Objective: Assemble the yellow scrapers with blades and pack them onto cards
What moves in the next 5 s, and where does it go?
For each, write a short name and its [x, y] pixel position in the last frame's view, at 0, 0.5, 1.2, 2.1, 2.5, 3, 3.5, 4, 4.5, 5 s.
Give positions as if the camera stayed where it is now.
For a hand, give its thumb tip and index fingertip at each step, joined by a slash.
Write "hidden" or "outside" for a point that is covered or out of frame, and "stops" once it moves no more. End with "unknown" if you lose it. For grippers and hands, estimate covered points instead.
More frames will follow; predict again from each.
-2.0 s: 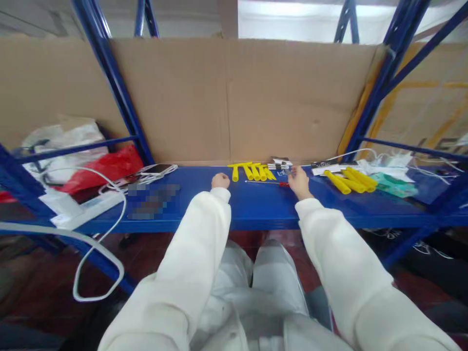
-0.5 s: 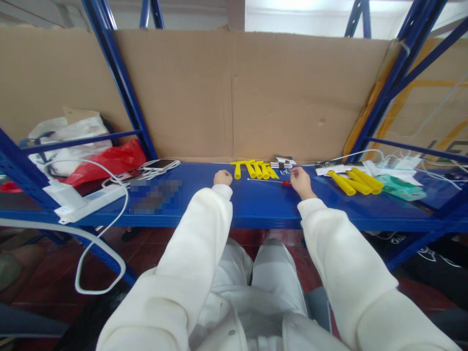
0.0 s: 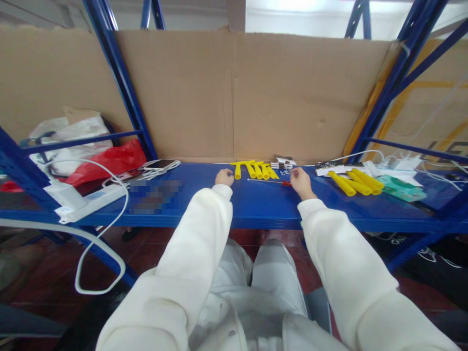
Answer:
yellow scraper handle: [238, 170] [235, 169] [234, 173] [222, 179] [218, 181] [219, 181] [223, 180] [220, 182] [225, 180] [225, 180]
red-handled screwdriver: [282, 183] [282, 183] [282, 183] [282, 183] [282, 182] [299, 183] [303, 180] [299, 177] stops
left hand: [230, 176]/[233, 173] [234, 175]/[236, 175] [233, 175]/[233, 170] [232, 181]/[236, 175] [230, 180]/[231, 177] [229, 180]/[232, 176] [236, 179]/[235, 175] [235, 179]/[235, 176] [240, 178]/[241, 175] [240, 177]/[242, 174]
right hand: [292, 174]/[288, 171] [291, 174]/[288, 172] [291, 174]/[288, 172] [286, 180]/[283, 179] [281, 181]/[281, 183] [299, 180]/[298, 178] [302, 178]/[300, 176] [297, 171]/[301, 171] [295, 175]/[299, 174] [291, 175]/[299, 173]

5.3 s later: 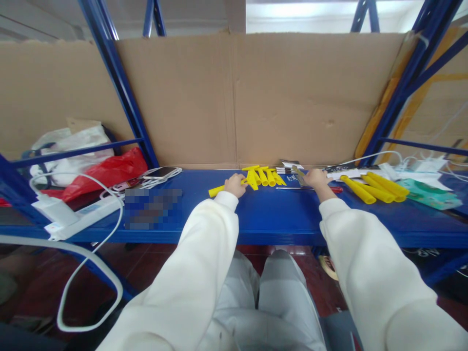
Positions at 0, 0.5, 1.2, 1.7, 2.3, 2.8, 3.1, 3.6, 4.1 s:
yellow scraper handle: [228, 187] [230, 188] [233, 188] [233, 188] [235, 188] [235, 189] [235, 189] [236, 191] [241, 191]
metal scraper blade: [301, 178] [257, 172] [259, 179] [259, 178] [261, 180] [261, 181] [261, 180] [260, 180] [269, 187]
left hand: [245, 184]/[246, 181] [248, 184]/[249, 179] [250, 184]/[250, 179] [251, 185]/[252, 180] [252, 186]/[257, 175] [253, 187]/[259, 181] [253, 187]/[260, 182] [254, 188]/[260, 183] [259, 191]/[267, 186]
right hand: [301, 176]/[304, 177] [263, 178]/[262, 179] [261, 186]/[262, 189] [261, 187]/[262, 187] [260, 187]/[262, 188] [262, 186]/[263, 191] [257, 187]/[263, 191] [255, 187]/[264, 191] [265, 177]/[267, 181]

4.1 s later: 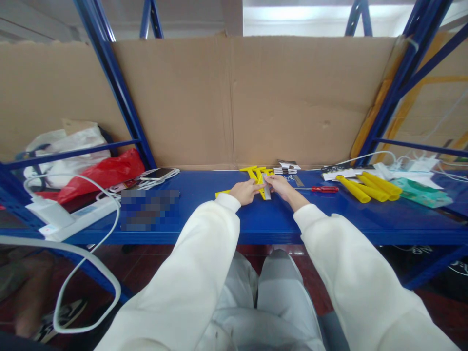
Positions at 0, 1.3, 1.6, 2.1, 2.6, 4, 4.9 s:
yellow scraper clamp plate: hidden hidden hidden hidden [275, 179] [283, 174] [287, 174]
right hand: [263, 177]/[264, 182] [291, 178]/[285, 178] [301, 180]/[296, 177] [297, 183]/[290, 178] [279, 178]/[275, 178] [292, 166]/[289, 161] [289, 172]/[289, 163]

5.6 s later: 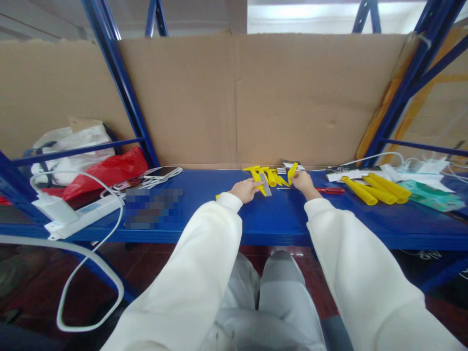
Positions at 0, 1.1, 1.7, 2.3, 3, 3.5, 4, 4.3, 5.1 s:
metal scraper blade: [265, 184] [265, 184] hidden hidden [267, 181] [268, 184] [274, 190] stops
yellow scraper clamp plate: [292, 173] [272, 175] [263, 182] [263, 182] [264, 183] [265, 185] [269, 190] stops
left hand: [257, 189]/[263, 182] [256, 189]/[261, 172] [257, 190]/[260, 168] [257, 190]/[261, 169] [257, 189]/[264, 183] [259, 191]/[265, 185] stops
right hand: [291, 178]/[289, 179] [272, 176]/[278, 179] [264, 186]/[272, 190] [261, 187]/[271, 190] [269, 180]/[272, 181] [266, 182]/[272, 185] [263, 183]/[274, 183] [264, 181]/[276, 182] unknown

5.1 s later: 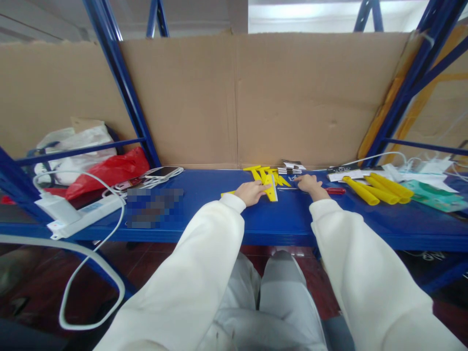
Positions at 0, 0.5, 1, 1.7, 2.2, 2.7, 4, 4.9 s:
yellow scraper clamp plate: [271, 188] [272, 189] [271, 189] [270, 184] [261, 172] [268, 186] [270, 188] [266, 183]
left hand: [263, 192]/[269, 186] [264, 193]/[270, 187] [264, 193]/[270, 187] [264, 189]/[269, 183] [261, 171]/[256, 184] [262, 190]/[265, 186] [265, 192]/[268, 186] [260, 189]/[264, 177]

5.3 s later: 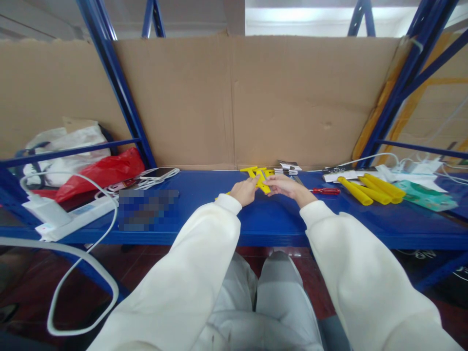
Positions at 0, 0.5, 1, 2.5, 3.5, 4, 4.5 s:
yellow scraper handle: [243, 192] [247, 183] [249, 201] stops
metal scraper blade: [261, 170] [254, 154] hidden hidden hidden hidden hidden
yellow scraper clamp plate: [263, 183] [253, 159] [261, 179] stops
left hand: [255, 188]/[259, 175] [256, 167]/[257, 167] [263, 186]/[263, 186] stops
right hand: [260, 181]/[264, 181] [298, 181]/[294, 178] [294, 180]/[288, 177] [293, 183]/[291, 181] [293, 184]/[290, 183] stops

